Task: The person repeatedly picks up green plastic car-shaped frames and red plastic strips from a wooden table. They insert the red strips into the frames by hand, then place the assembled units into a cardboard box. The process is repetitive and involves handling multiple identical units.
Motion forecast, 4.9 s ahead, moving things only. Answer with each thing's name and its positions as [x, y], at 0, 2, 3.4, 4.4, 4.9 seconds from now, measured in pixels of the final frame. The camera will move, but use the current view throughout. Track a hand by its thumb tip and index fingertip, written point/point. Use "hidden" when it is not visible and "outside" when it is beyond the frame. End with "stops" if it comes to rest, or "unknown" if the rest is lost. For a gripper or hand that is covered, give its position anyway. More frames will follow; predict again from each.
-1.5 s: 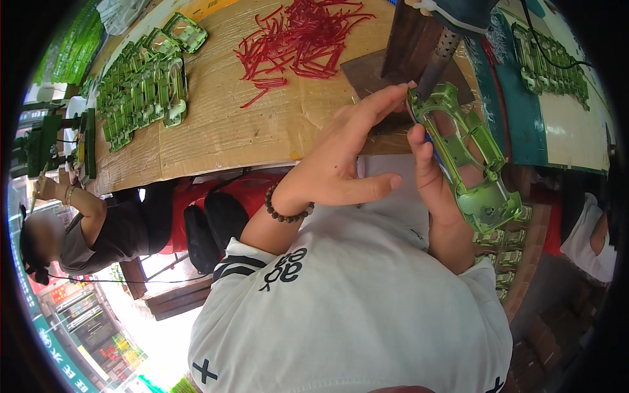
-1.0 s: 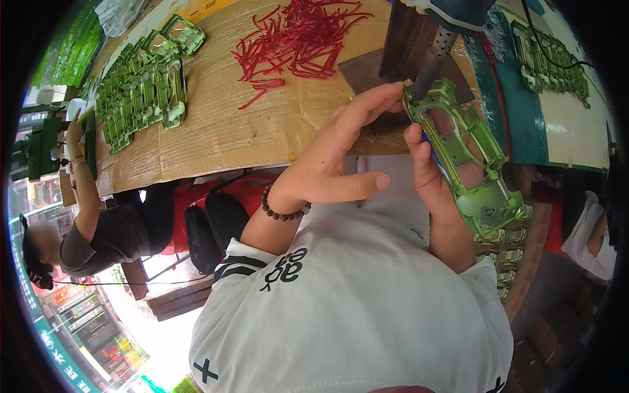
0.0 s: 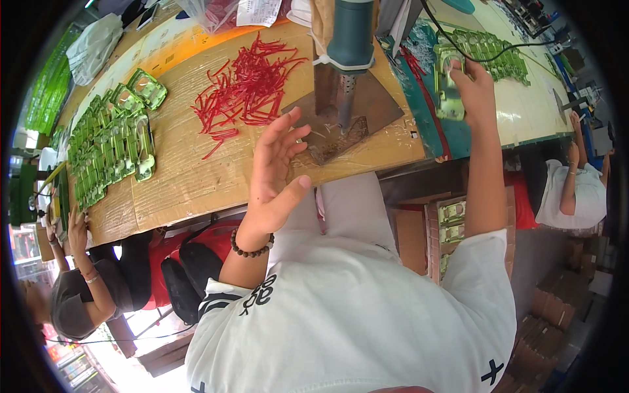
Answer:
green toy car shell: [143, 147] [139, 179] [221, 216] [382, 164] [391, 162]
left hand: [307, 179]/[285, 114] [172, 173]/[147, 172] [277, 238]/[255, 203] [303, 186]/[312, 121] [314, 194]/[325, 123]
right hand: [452, 72]/[455, 56] [233, 152]/[218, 144] [249, 213]/[262, 148] [388, 136]/[354, 127] [396, 138]/[355, 126]

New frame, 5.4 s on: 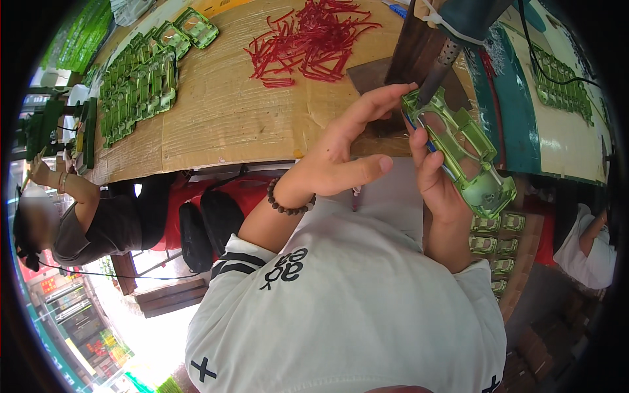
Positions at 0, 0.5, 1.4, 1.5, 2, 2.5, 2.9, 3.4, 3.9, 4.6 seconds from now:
green toy car shell: [458, 152] [465, 152] [521, 88] [520, 84] hidden hidden hidden hidden hidden hidden
green toy car shell: [166, 81] [166, 81] [193, 65] [196, 67] [177, 143] [175, 172] [168, 177] [213, 176] [258, 188] [267, 174]
red plastic strip: hidden hidden hidden hidden hidden hidden [294, 76] [286, 131] [319, 159] hidden
left hand: [387, 165]/[406, 89] [394, 163]/[413, 87] [203, 78]/[186, 82] [206, 79]/[190, 86] [192, 147]/[173, 130] [220, 174]/[188, 149] [224, 173]/[192, 148] [264, 185]/[244, 137] [288, 195]/[283, 140] [304, 185]/[291, 136]
right hand: [468, 123]/[436, 104] [475, 123]/[437, 98] [528, 74]/[533, 70] [526, 71]/[533, 68] [490, 159]/[488, 162] [294, 83]/[295, 81] [302, 68]/[293, 54] [298, 117]/[265, 114] [332, 145]/[304, 131] [303, 188]/[324, 138]

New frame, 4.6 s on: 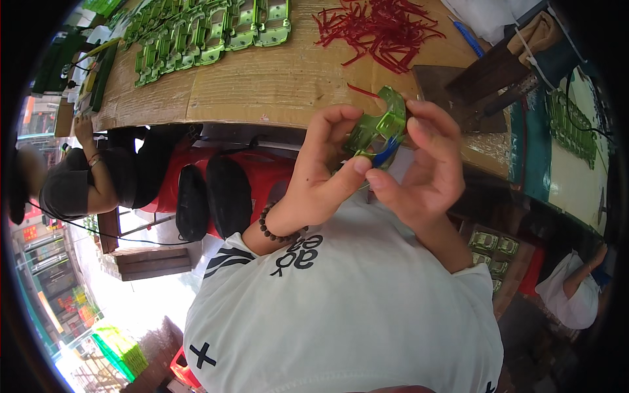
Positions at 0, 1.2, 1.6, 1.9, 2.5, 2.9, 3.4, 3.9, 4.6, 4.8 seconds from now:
green toy car shell: [377, 133] [491, 166] [493, 172] [497, 169] [496, 169] [499, 172] [506, 187] [534, 106] hidden hidden
green toy car shell: [274, 20] [274, 20] [274, 20] [274, 20] [274, 20] [274, 20] [274, 20] [274, 20] [248, 6] [250, 11]
left hand: [369, 160]/[354, 110] [422, 124]/[446, 97] [428, 134]/[452, 103] [433, 145]/[458, 107] [438, 158]/[464, 99] [438, 163]/[467, 102] [425, 140]/[446, 85] [418, 135]/[441, 91] [295, 14]/[271, 12] [297, 19]/[274, 24]
right hand: [370, 163]/[416, 118] [493, 142]/[471, 116] [492, 142]/[467, 118] [493, 141]/[474, 119] [508, 144]/[489, 119] [508, 146]/[491, 123] [530, 171]/[503, 143] [539, 93]/[548, 95] [564, 120]/[572, 127] [547, 171]/[546, 176]

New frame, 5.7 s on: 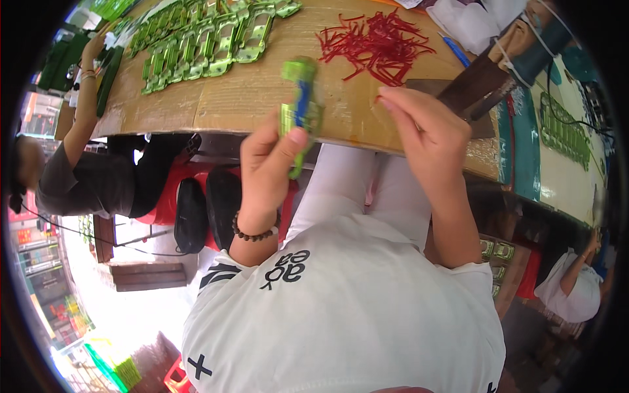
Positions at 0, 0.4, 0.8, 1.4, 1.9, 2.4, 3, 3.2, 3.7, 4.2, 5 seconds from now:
green toy car shell: [299, 113] [364, 159] [367, 161] [368, 204] [370, 220] [372, 215] [380, 208] [384, 213] [391, 269] [425, 256] [462, 194]
red plastic strip: [377, 99] [392, 132] [408, 150] [440, 187] [430, 213] [429, 202] [439, 193] [441, 201] [441, 265] [454, 231] hidden
left hand: [295, 127]/[304, 117] [358, 192]/[358, 187] [360, 198]/[358, 192] [322, 198]/[363, 211] [333, 189]/[387, 222] [341, 184]/[388, 220] [354, 175]/[406, 207] [355, 182]/[403, 213] [352, 233]/[388, 257] [396, 244]/[405, 256] [435, 208]/[425, 149]
right hand: [391, 110]/[379, 97] [404, 128]/[396, 110] [406, 138]/[402, 118] [426, 219]/[443, 167] [422, 253]/[430, 215] [428, 248]/[433, 215] [428, 227]/[434, 181] [434, 235]/[431, 189] [433, 283]/[435, 259] [458, 257]/[463, 234] [474, 171]/[455, 150]

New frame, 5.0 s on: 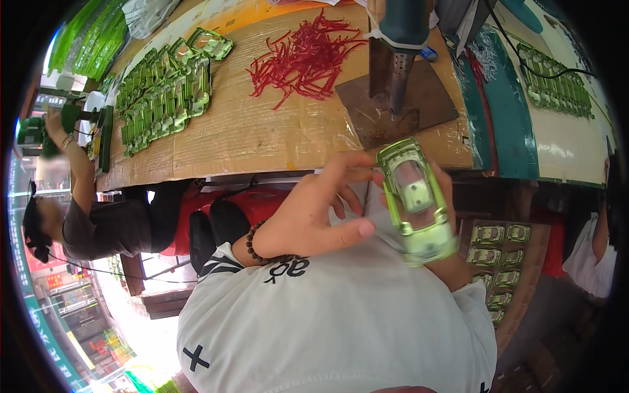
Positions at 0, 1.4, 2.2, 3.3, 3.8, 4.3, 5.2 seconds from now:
green toy car shell: [415, 201] [445, 165] [448, 172] [427, 227] [474, 359] hidden hidden
green toy car shell: [200, 85] [200, 85] [200, 85] hidden hidden [201, 92] [229, 136]
left hand: [374, 225]/[367, 159] [379, 186]/[390, 110] [383, 193]/[397, 105] [248, 115]/[275, 80] [230, 97]/[239, 81] [209, 99]/[197, 89] [231, 164]/[221, 171]
right hand: [433, 169]/[408, 150] [447, 137]/[409, 120] [460, 138]/[420, 113] [463, 204]/[430, 174] [476, 362]/[472, 366] [496, 323]/[499, 325] [305, 106]/[293, 97]

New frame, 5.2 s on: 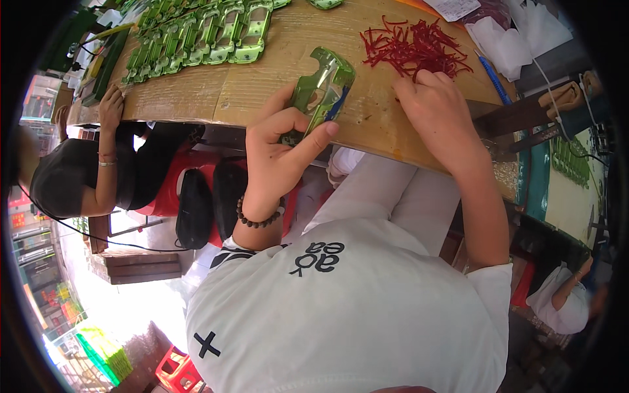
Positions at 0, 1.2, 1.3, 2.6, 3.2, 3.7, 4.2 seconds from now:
green toy car shell: [320, 94] [416, 159] [419, 159] [433, 235] [442, 225] [454, 178] [505, 186]
red plastic strip: hidden [450, 145] [450, 149] [474, 230] hidden hidden hidden
left hand: [334, 129]/[308, 132] [397, 198]/[369, 196] [399, 200]/[371, 196] [378, 201]/[435, 225] [399, 192]/[429, 217] [431, 215]/[421, 189] [467, 157]/[466, 126]
right hand: [416, 101]/[406, 87] [456, 139]/[460, 124] [457, 144]/[462, 129] [470, 260]/[481, 239] [468, 237]/[481, 217] [446, 186]/[463, 154] [501, 164]/[491, 145]

